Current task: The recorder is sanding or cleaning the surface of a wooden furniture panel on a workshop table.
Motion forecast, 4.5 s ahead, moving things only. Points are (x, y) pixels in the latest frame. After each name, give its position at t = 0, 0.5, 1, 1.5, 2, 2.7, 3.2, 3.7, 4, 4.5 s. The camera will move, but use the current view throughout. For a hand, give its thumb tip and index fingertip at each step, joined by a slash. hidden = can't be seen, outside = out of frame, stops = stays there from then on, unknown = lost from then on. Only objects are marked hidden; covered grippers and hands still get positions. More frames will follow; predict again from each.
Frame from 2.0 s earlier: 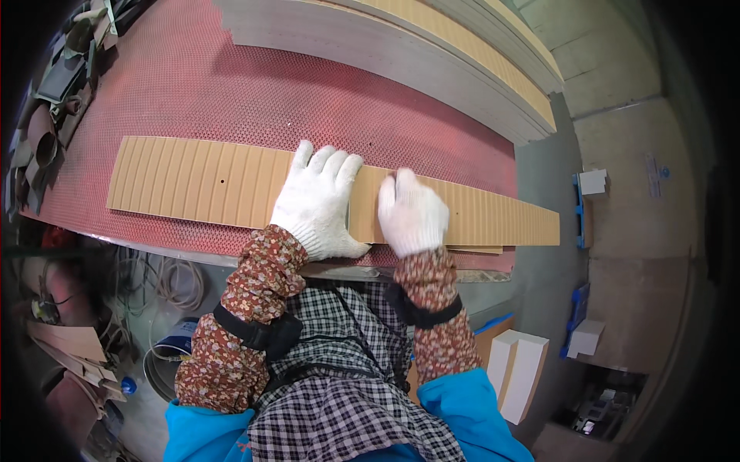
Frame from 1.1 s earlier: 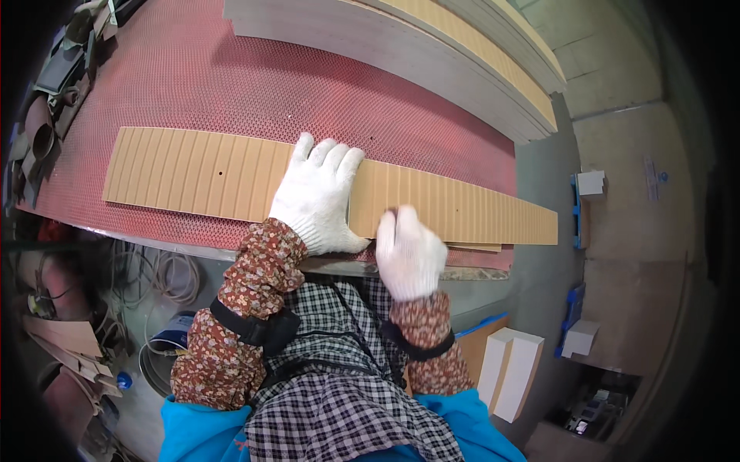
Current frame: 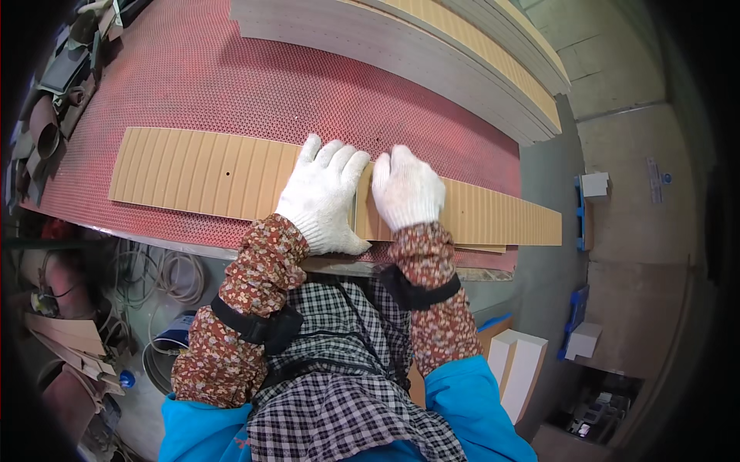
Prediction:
small piece of sandpaper: (383, 229) (383, 218) (383, 231) (383, 243) (371, 219) (374, 214) (374, 212) (374, 211) (374, 210) hidden
right hand: (382, 156)/(391, 168) (379, 217)/(386, 223) (380, 169)/(389, 180) (375, 249)/(382, 254) (366, 222)/(374, 226) (369, 211)/(376, 218) (367, 164)/(380, 176) (372, 154)/(384, 169) (368, 212)/(376, 219) (371, 150)/(383, 165)

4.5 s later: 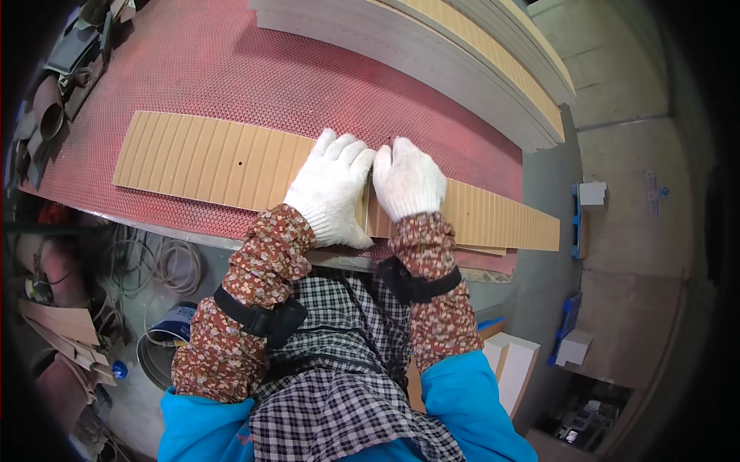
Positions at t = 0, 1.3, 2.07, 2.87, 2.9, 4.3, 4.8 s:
grooved wooden panel: (472, 215) (480, 204) (490, 210) (461, 58) (460, 60) (436, 28) (436, 28)
grooved wooden panel: (271, 171) (271, 171) (271, 171) (271, 171) (271, 171) (382, 200) (366, 191)
left hand: (364, 226)/(368, 151) (391, 231)/(417, 154) (456, 237)/(470, 179) (401, 52)/(432, 4) (398, 49)/(425, 4) (194, 164)/(154, 128) (161, 152)/(116, 137)
right hand: (382, 147)/(392, 163) (482, 231)/(476, 238) (481, 234)/(475, 242) (476, 241)/(470, 252) (475, 242)/(470, 253) (498, 235)/(489, 242) (498, 233)/(492, 239)

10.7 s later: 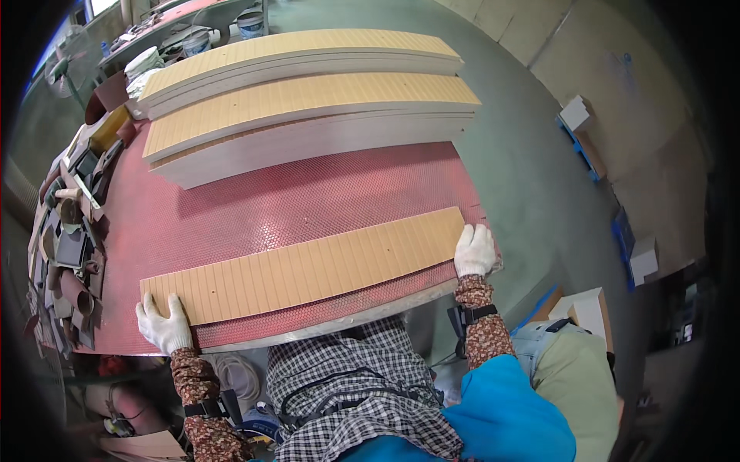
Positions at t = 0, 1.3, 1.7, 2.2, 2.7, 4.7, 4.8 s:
grooved wooden panel: (308, 273) (291, 279) (299, 279) stops
small piece of sandpaper: hidden (450, 257) (449, 256) (442, 244) hidden (429, 224) (431, 233)
left hand: (170, 298)/(146, 294) (355, 266)/(330, 227) (361, 265)/(335, 236) stops
right hand: (467, 225)/(473, 231) (451, 260)/(458, 262) (446, 258)/(453, 260) (441, 247)/(448, 248) (433, 220)/(442, 225) (428, 228)/(436, 231) (430, 236)/(438, 239)

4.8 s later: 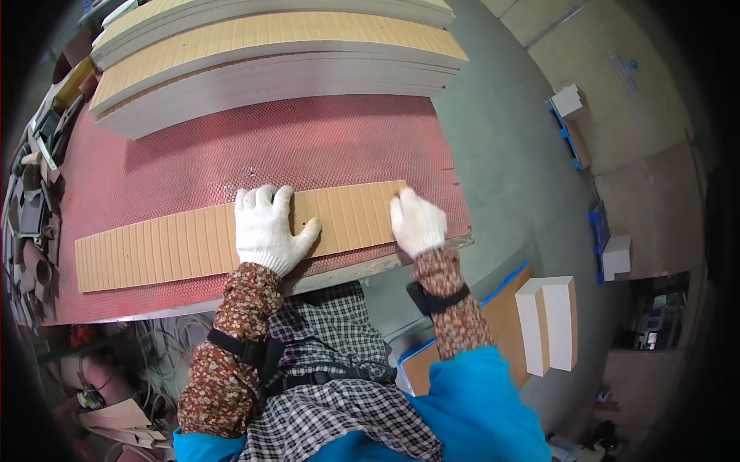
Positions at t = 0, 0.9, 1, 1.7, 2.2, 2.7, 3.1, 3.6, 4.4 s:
small piece of sandpaper: (397, 195) (404, 233) (406, 245) (390, 214) (389, 208) (388, 203) (387, 200) (384, 183) (387, 226)
right hand: (395, 199)/(404, 203) (400, 237)/(409, 236) (401, 249)/(411, 249) (389, 218)/(398, 219) (378, 174)/(388, 177) (377, 171)/(386, 174) (383, 201)/(392, 203) (383, 189)/(393, 191) (383, 230)/(392, 232)

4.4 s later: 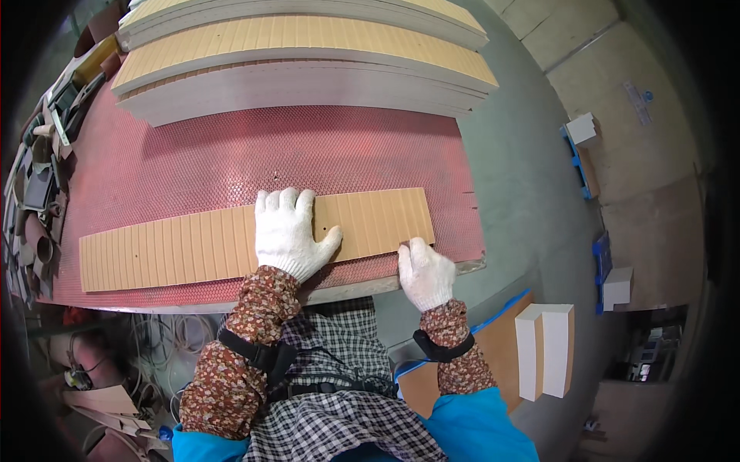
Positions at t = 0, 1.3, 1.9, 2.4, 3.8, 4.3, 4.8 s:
grooved wooden panel: (254, 240) (253, 239) (253, 239) (253, 239) (277, 221) (265, 236) (258, 239)
small piece of sandpaper: (405, 244) (395, 191) (400, 250) hidden hidden hidden (390, 252)
left hand: (333, 230)/(307, 195) (333, 228)/(308, 194) (335, 228)/(310, 194) (335, 228)/(311, 194) (307, 208)/(288, 174) (333, 228)/(310, 193) (334, 229)/(310, 194)
right hand: (401, 248)/(409, 250) (394, 195)/(404, 198) (396, 254)/(406, 258) (384, 190)/(395, 195) (359, 212)/(366, 207) (387, 214)/(393, 218) (385, 258)/(395, 261)

